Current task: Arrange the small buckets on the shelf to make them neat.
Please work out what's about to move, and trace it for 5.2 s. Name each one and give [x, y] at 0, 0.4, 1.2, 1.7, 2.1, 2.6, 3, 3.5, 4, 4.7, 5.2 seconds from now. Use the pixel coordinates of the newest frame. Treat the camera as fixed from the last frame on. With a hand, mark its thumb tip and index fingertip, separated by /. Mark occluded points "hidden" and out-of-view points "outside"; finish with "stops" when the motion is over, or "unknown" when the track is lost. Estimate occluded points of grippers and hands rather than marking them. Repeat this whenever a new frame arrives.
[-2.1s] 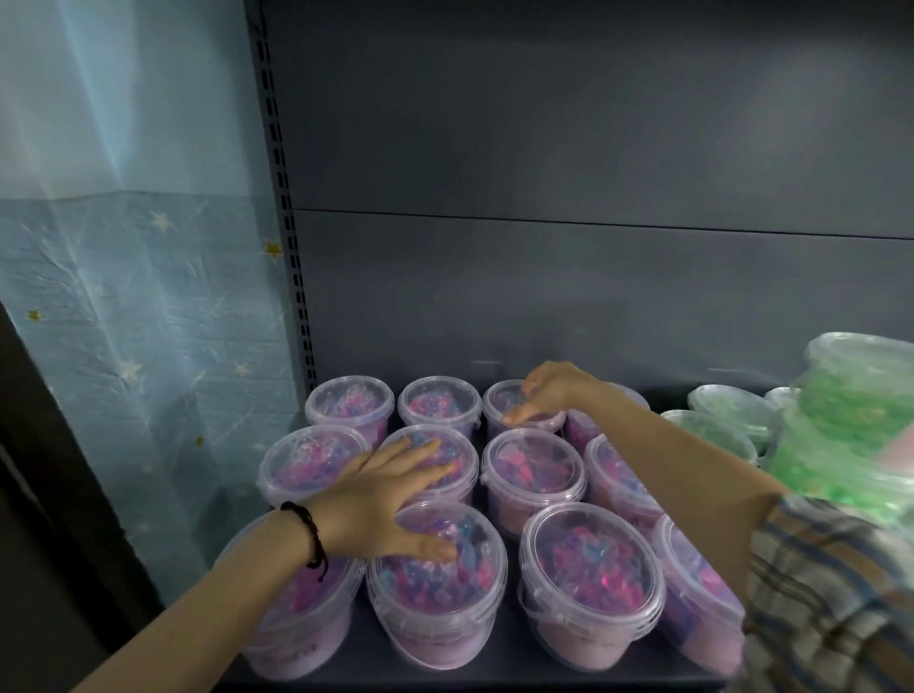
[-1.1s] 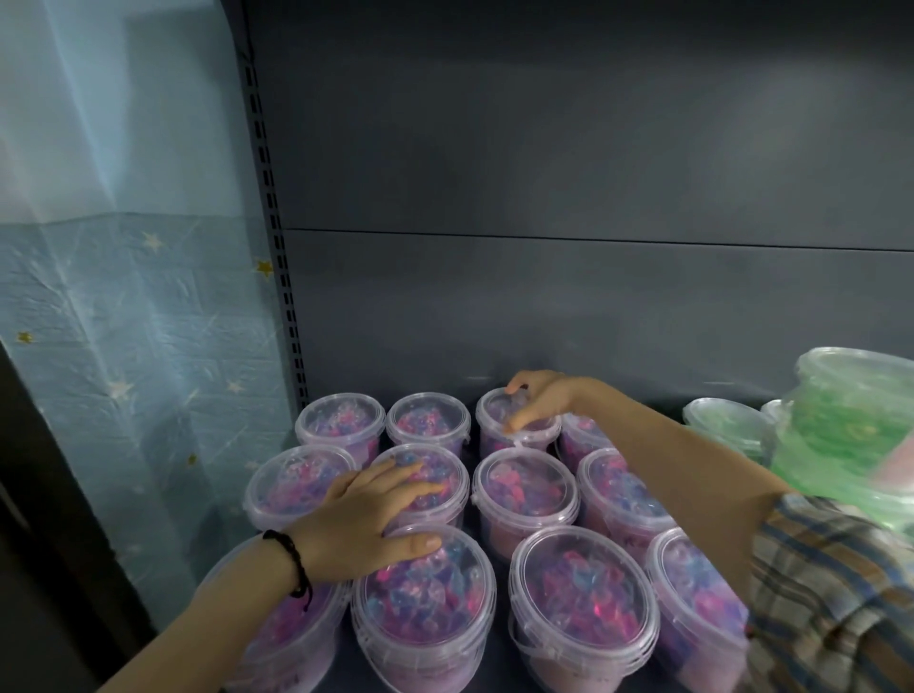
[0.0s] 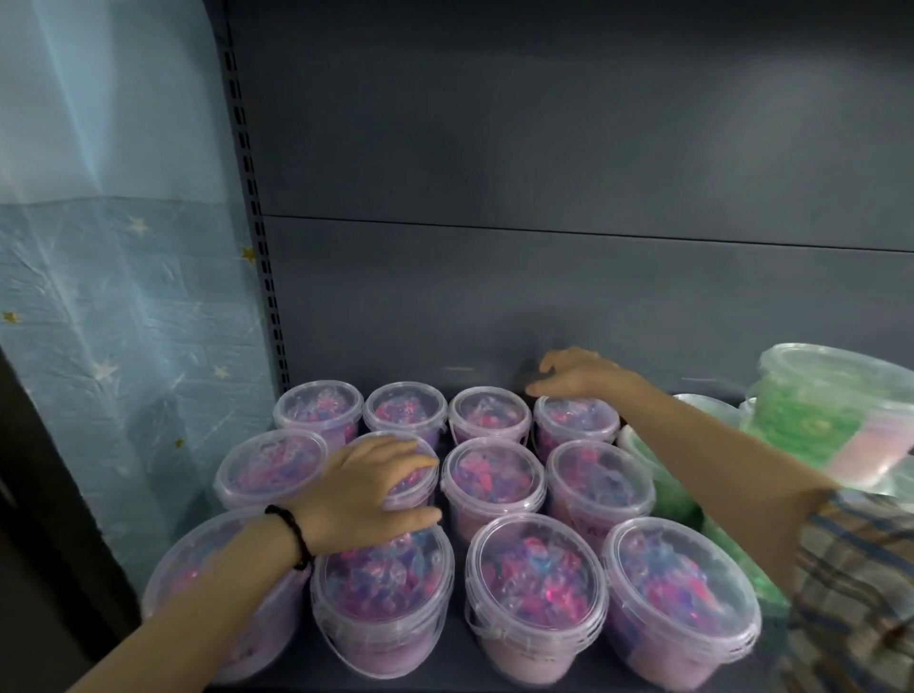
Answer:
small bucket of green pods: [834, 414] [834, 414] [834, 414] [834, 414] [834, 414] [834, 414] [834, 414] [834, 414] [834, 414] [815, 406] [824, 414]
small bucket of green pods: [800, 469] [800, 469] [800, 469] [800, 469] [800, 469] [800, 469] [800, 469] [800, 469] [800, 469] [784, 480] [792, 500]
left hand: [439, 512]/[440, 454] [533, 532]/[519, 456] [531, 537]/[520, 459] [530, 536]/[519, 460] [529, 536]/[518, 460] [528, 534]/[517, 459] [559, 548]/[522, 468] [563, 570]/[525, 477] [665, 632]/[608, 503] [858, 522]/[781, 427] [901, 528]/[820, 443]
right hand: [524, 390]/[546, 375] [552, 427]/[569, 396] [535, 399]/[569, 398] [529, 414]/[573, 399] [533, 410]/[583, 407] [554, 415]/[584, 394] [578, 508]/[563, 454] [624, 553]/[612, 494] [689, 528]/[683, 519] [781, 512]/[891, 414] [833, 564]/[841, 433]

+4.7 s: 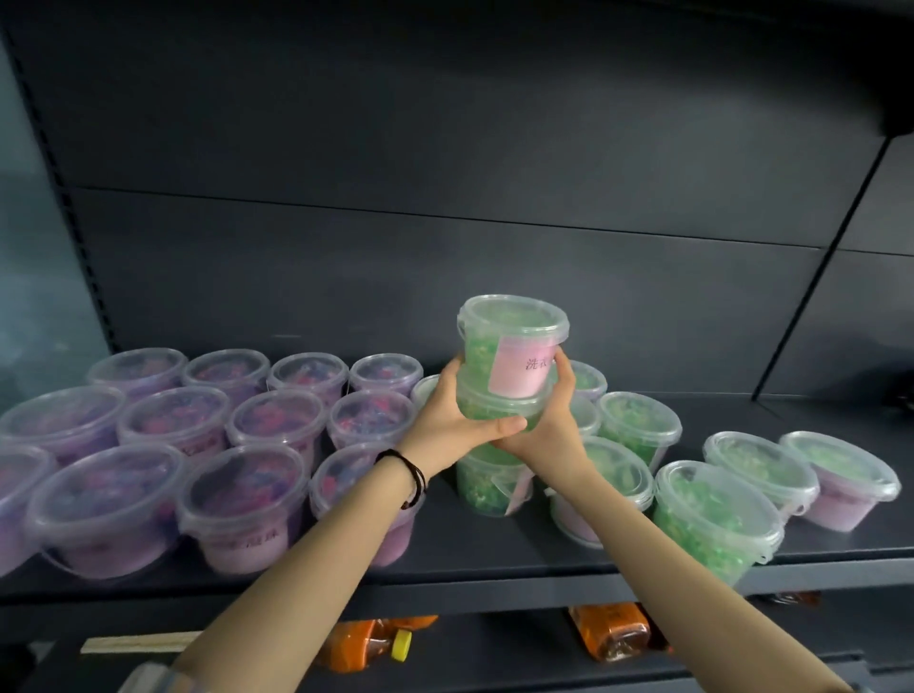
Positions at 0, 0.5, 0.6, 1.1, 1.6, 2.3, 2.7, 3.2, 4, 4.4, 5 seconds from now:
small bucket of green pods: [511, 344] [510, 348] [511, 354] [544, 396] [635, 391] [620, 428] [626, 418] stops
small bucket of green pods: [501, 407] [502, 421] [503, 430] [518, 496] [523, 560] [510, 505] [514, 522] [501, 523] [497, 516] stops
small bucket of green pods: [428, 391] [428, 391] [428, 391] [428, 391] [428, 391] [428, 391] [428, 391] [428, 391] [436, 395] [454, 388] [453, 384]
left hand: [517, 427]/[483, 361] [532, 425]/[504, 370] [531, 437]/[501, 372] [549, 502]/[516, 411] [550, 604]/[509, 485] [539, 552]/[486, 451] [537, 556]/[510, 472] [416, 464]/[400, 430] [408, 431]/[388, 397] [400, 439]/[387, 405] [398, 437]/[385, 403]
right hand: [475, 426]/[549, 346] [512, 464]/[547, 369] [521, 448]/[557, 349] [556, 443]/[586, 322] [622, 414]/[672, 332] [597, 454]/[659, 381] [534, 536]/[519, 490] [477, 484]/[472, 454] [403, 393]/[425, 369] [430, 396]/[436, 369] [455, 394]/[432, 369]

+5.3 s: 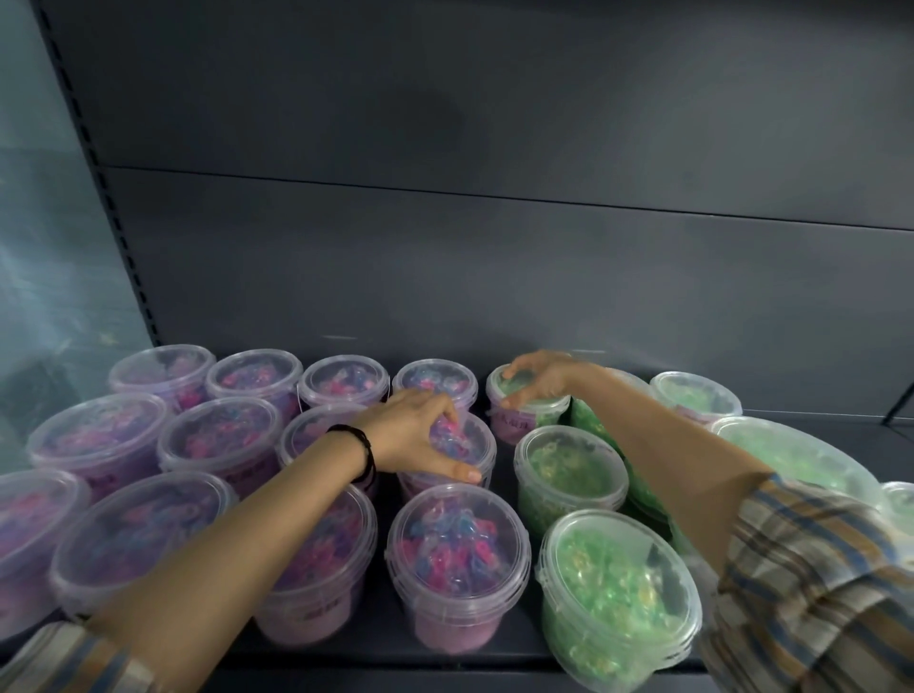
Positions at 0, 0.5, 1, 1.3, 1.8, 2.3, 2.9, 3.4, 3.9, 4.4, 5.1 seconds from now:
small bucket of green pods: [800, 463] [800, 463] [800, 463] [800, 463] [800, 463] [800, 463] [800, 463] [800, 463] [800, 463] [800, 463] [844, 498]
small bucket of green pods: [615, 599] [615, 599] [615, 599] [615, 599] [615, 599] [608, 592] [598, 595] [604, 576] [590, 579] [601, 590] [588, 572]
small bucket of green pods: [570, 474] [570, 474] [570, 474] [552, 462] [548, 459] [546, 451] stops
left hand: [476, 476]/[457, 425] [477, 471]/[456, 426] [513, 529]/[482, 442] [513, 534]/[481, 445] [525, 525]/[482, 449] [561, 617]/[526, 512] [651, 648]/[553, 526] [544, 633]/[504, 517] [500, 585]/[495, 519] [626, 618]/[577, 513] [792, 619]/[726, 504]
right hand: [499, 407]/[502, 376] [518, 414]/[497, 373] [567, 506]/[521, 437] [513, 468]/[535, 417] [518, 439]/[533, 407] [595, 623]/[562, 511] [630, 612]/[581, 511] [565, 597]/[594, 521] [568, 600]/[566, 506] [673, 589]/[665, 535] [857, 539]/[874, 403]

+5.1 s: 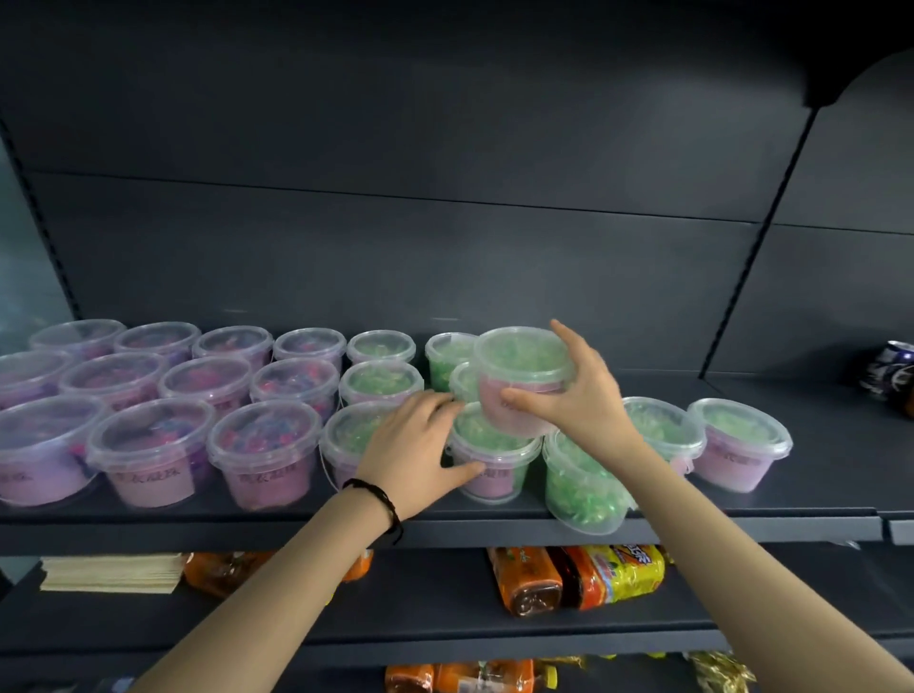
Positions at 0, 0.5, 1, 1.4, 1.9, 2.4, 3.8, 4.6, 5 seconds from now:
small bucket of green pods: [523, 379] [643, 347] [623, 375] stops
small bucket of green pods: [494, 457] [498, 454] [488, 453] [479, 452] stops
left hand: [484, 459]/[463, 394] [543, 441]/[514, 403] [528, 464]/[501, 405] [512, 463]/[491, 407] [514, 456]/[485, 411] [502, 449]/[476, 395] [485, 435]/[458, 385] stops
right hand: [501, 393]/[550, 317] [620, 357]/[669, 307] [599, 388]/[633, 355] [575, 424]/[550, 392] [522, 401]/[509, 376] [448, 390]/[460, 363] [428, 351]/[445, 331] [415, 347]/[448, 334] [409, 346]/[452, 336]

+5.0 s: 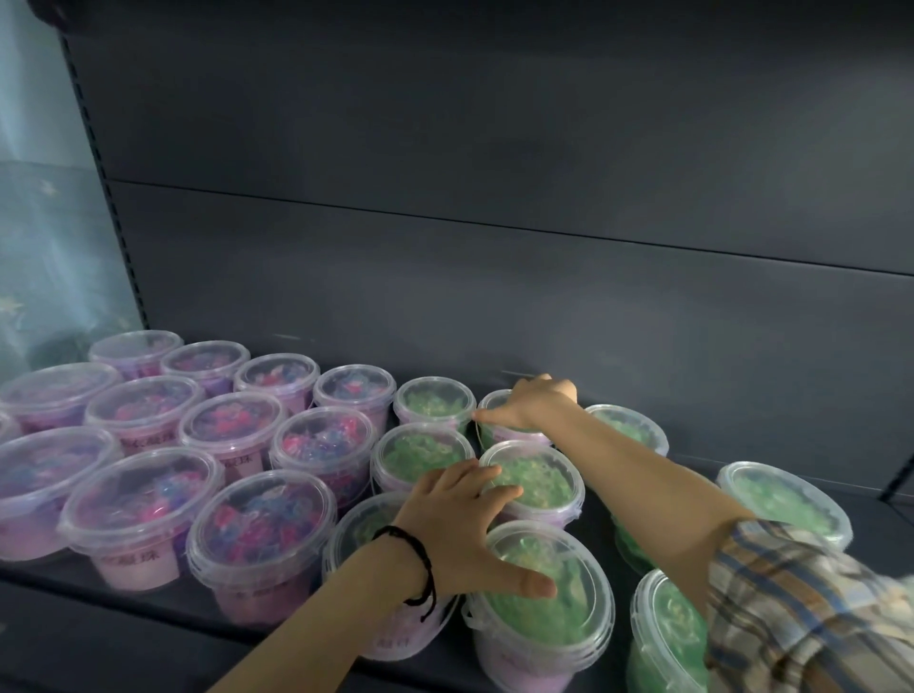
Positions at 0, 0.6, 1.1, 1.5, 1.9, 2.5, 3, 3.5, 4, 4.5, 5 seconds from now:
small bucket of green pods: [626, 433] [617, 449] [603, 447] [611, 441] stops
small bucket of green pods: [638, 543] [638, 543] [638, 543] [681, 522] [643, 519] [638, 519] [642, 500] stops
small bucket of green pods: [671, 636] [671, 636] [671, 636] [671, 636] [671, 636] [671, 636] [670, 616] [653, 610] [668, 632] [672, 631] [678, 642]
small bucket of green pods: [822, 648] [822, 648] [822, 648] [822, 648] [822, 648] [822, 648] [822, 648] [822, 648] [826, 648] [793, 615] [774, 554]
left hand: [548, 588]/[522, 481] [544, 589]/[521, 480] [546, 591]/[522, 479] [552, 593]/[527, 480] [548, 588]/[525, 481] [554, 589]/[520, 481] [596, 686]/[574, 523] [616, 676]/[593, 522] outside/[677, 637] outside/[673, 634] outside/[679, 637]
right hand: [466, 410]/[524, 397] [597, 449]/[604, 412] [589, 445]/[592, 412] [642, 526]/[626, 462] [613, 537]/[612, 455] [641, 504]/[652, 469] [681, 663]/[663, 553] [628, 590]/[667, 531] [846, 671]/[822, 590] [743, 588]/[809, 551] [710, 513]/[790, 499]

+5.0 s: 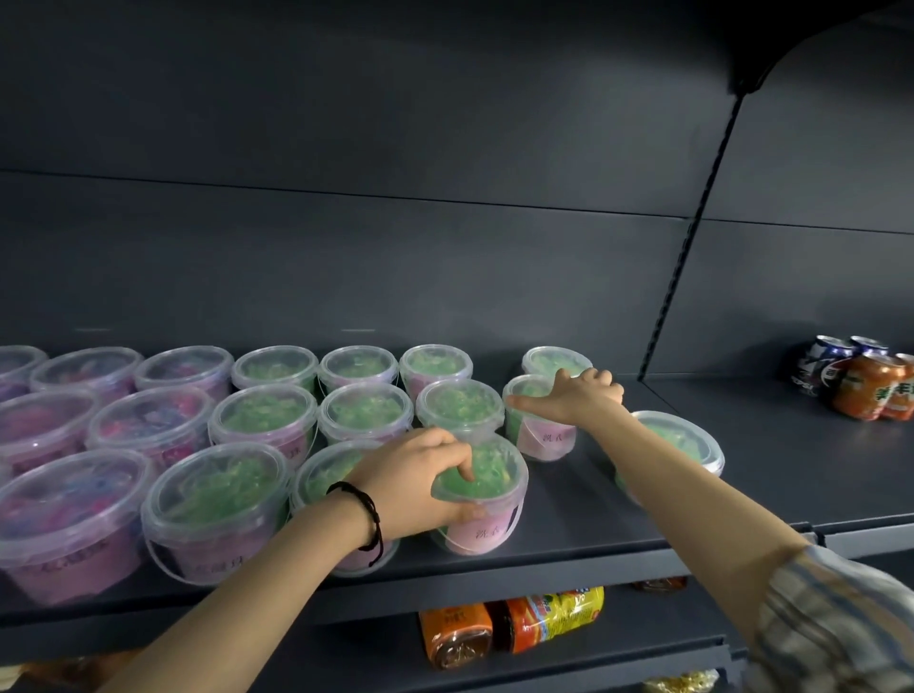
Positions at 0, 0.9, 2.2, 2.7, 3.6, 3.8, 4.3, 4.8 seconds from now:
small bucket of green pods: [556, 364] [564, 373] [548, 429] [550, 420] stops
small bucket of green pods: [541, 417] [508, 372] stops
small bucket of green pods: [671, 454] [671, 454] [671, 454] [682, 480] [577, 499] stops
left hand: [485, 511]/[470, 483] [490, 510]/[479, 407] [492, 508]/[464, 409] [494, 504]/[452, 410] [334, 531]/[321, 447] [333, 527]/[337, 451] [331, 529]/[341, 452] [336, 527]/[342, 459]
right hand: [502, 401]/[562, 382] [538, 361]/[567, 357] [559, 430]/[545, 378] [643, 477]/[632, 414] [510, 516]/[511, 435] [478, 509]/[481, 448] [442, 417]/[452, 401] [416, 404]/[458, 394]

